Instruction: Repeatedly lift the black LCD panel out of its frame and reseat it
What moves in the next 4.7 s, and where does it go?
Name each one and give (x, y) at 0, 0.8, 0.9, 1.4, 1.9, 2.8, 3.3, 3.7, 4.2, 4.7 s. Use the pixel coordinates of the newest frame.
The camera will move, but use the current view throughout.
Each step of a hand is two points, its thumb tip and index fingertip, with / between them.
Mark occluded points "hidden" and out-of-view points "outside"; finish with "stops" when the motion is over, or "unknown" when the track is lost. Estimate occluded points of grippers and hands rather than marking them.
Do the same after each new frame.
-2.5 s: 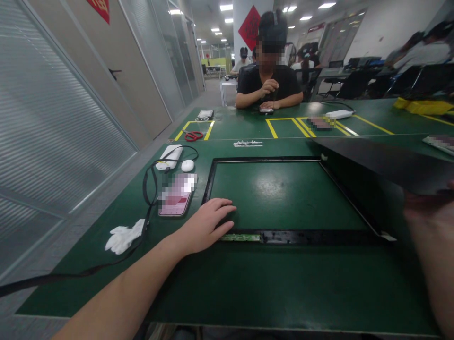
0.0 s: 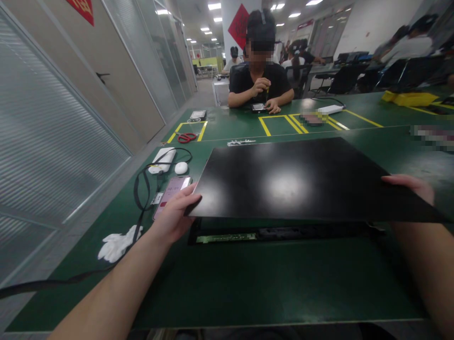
black LCD panel: (291, 177) (262, 180) (263, 181) (263, 178) (263, 180) (265, 184) (265, 184) (266, 185) stops
left hand: (207, 197)/(210, 186) (197, 195)/(197, 178) (198, 195)/(197, 179) (201, 196)/(200, 180) (209, 201)/(201, 184) (210, 204)/(203, 187) (212, 203)/(205, 186) (212, 207)/(205, 190) (214, 212)/(211, 192) (213, 204)/(210, 185)
right hand: (376, 179)/(371, 182) (351, 182)/(342, 173) (352, 183)/(342, 173) (357, 178)/(352, 176) (353, 180)/(355, 180) (340, 184)/(342, 187) stops

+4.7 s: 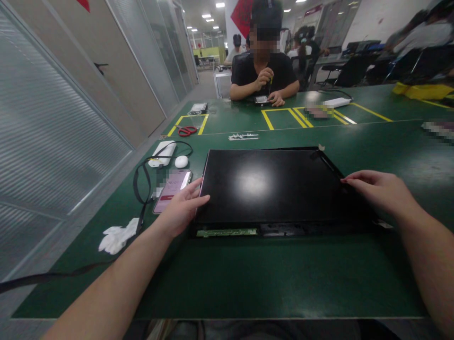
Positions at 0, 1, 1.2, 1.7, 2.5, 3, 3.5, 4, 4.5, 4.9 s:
left hand: (213, 198)/(211, 178) (210, 200)/(208, 184) (211, 202)/(210, 186) (211, 203)/(213, 191) (217, 224)/(229, 214) (216, 222)/(229, 216) (216, 222)/(227, 213) (218, 219)/(224, 205) (216, 205)/(217, 206) (210, 205)/(210, 188)
right hand: (346, 181)/(347, 184) (348, 182)/(347, 182) (346, 181)/(347, 182) (346, 181)/(346, 183) (342, 181)/(333, 170) (336, 187)/(322, 176) (336, 188)/(322, 176) (339, 186)/(327, 178) (355, 177)/(352, 170) (349, 182)/(342, 175)

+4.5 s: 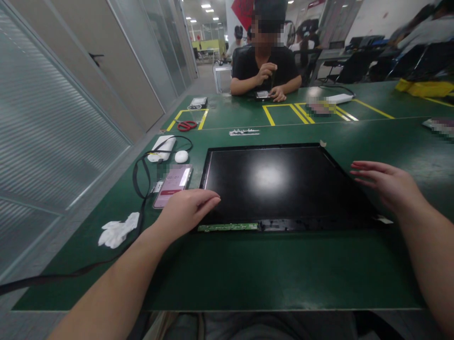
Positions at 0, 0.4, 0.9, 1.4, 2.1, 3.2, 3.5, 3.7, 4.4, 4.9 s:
left hand: (217, 200)/(219, 201) (211, 200)/(211, 184) (205, 196)/(211, 185) (203, 190)/(207, 170) (205, 186)/(201, 175) (217, 192)/(212, 176) (217, 191)/(212, 175) (218, 192)/(212, 175) (216, 189)/(209, 167) (217, 188)/(207, 163)
right hand: (357, 173)/(354, 167) (350, 178)/(343, 171) (349, 179)/(341, 177) (350, 178)/(342, 176) (350, 180)/(342, 176) (349, 180)/(341, 177) (350, 181)/(342, 177) (348, 181)/(340, 177) (345, 179)/(341, 172) (348, 172)/(343, 171)

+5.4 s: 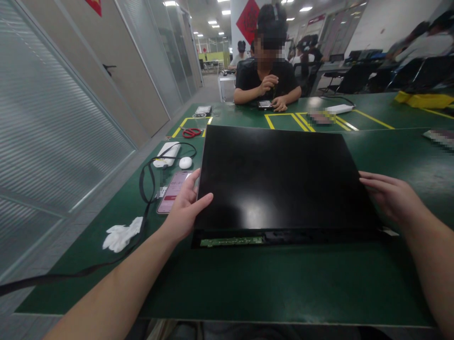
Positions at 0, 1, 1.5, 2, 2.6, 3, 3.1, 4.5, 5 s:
black LCD panel: (278, 176) (329, 162) (344, 161) (362, 161) (383, 161) (383, 162) (383, 162) (329, 160) (291, 177)
left hand: (217, 194)/(207, 167) (184, 174)/(208, 171) (226, 214)/(228, 188) (234, 257)/(243, 217) (233, 255)/(242, 218) (234, 254)/(243, 219) (234, 254)/(243, 219) (212, 188)/(216, 180) (210, 190)/(216, 174)
right hand: (356, 182)/(357, 175) (403, 174)/(388, 157) unknown

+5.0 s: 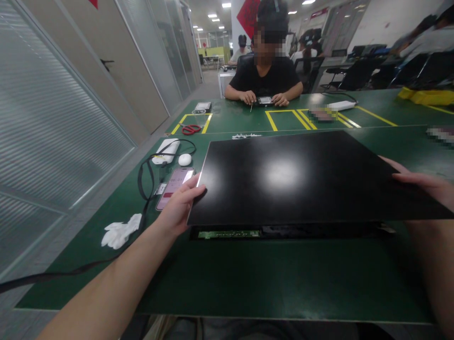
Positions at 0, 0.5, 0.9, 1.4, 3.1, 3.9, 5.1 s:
black LCD panel: (292, 174) (275, 178) (270, 179) (268, 182) stops
left hand: (210, 187)/(215, 170) (204, 186)/(205, 167) (204, 186)/(205, 168) (206, 186)/(207, 172) (214, 188)/(213, 172) (214, 186)/(207, 171) (214, 190)/(210, 177)
right hand: (392, 176)/(381, 161) (374, 178)/(361, 166) (370, 181)/(363, 168) (362, 180)/(359, 172) (348, 179)/(345, 176) (344, 181)/(343, 179) (346, 186)/(340, 185)

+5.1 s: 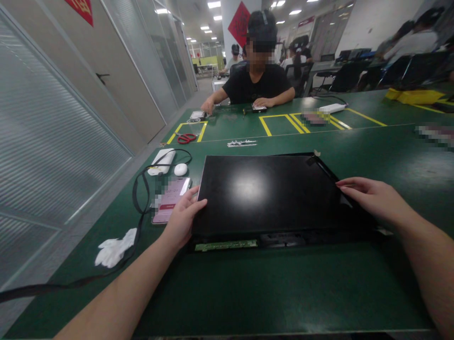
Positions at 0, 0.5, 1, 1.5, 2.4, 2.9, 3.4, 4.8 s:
left hand: (210, 201)/(206, 187) (214, 205)/(206, 187) (215, 206)/(208, 187) (215, 205)/(210, 185) (213, 210)/(209, 197) (212, 210)/(210, 197) (212, 211)/(209, 195) (222, 222)/(227, 209)

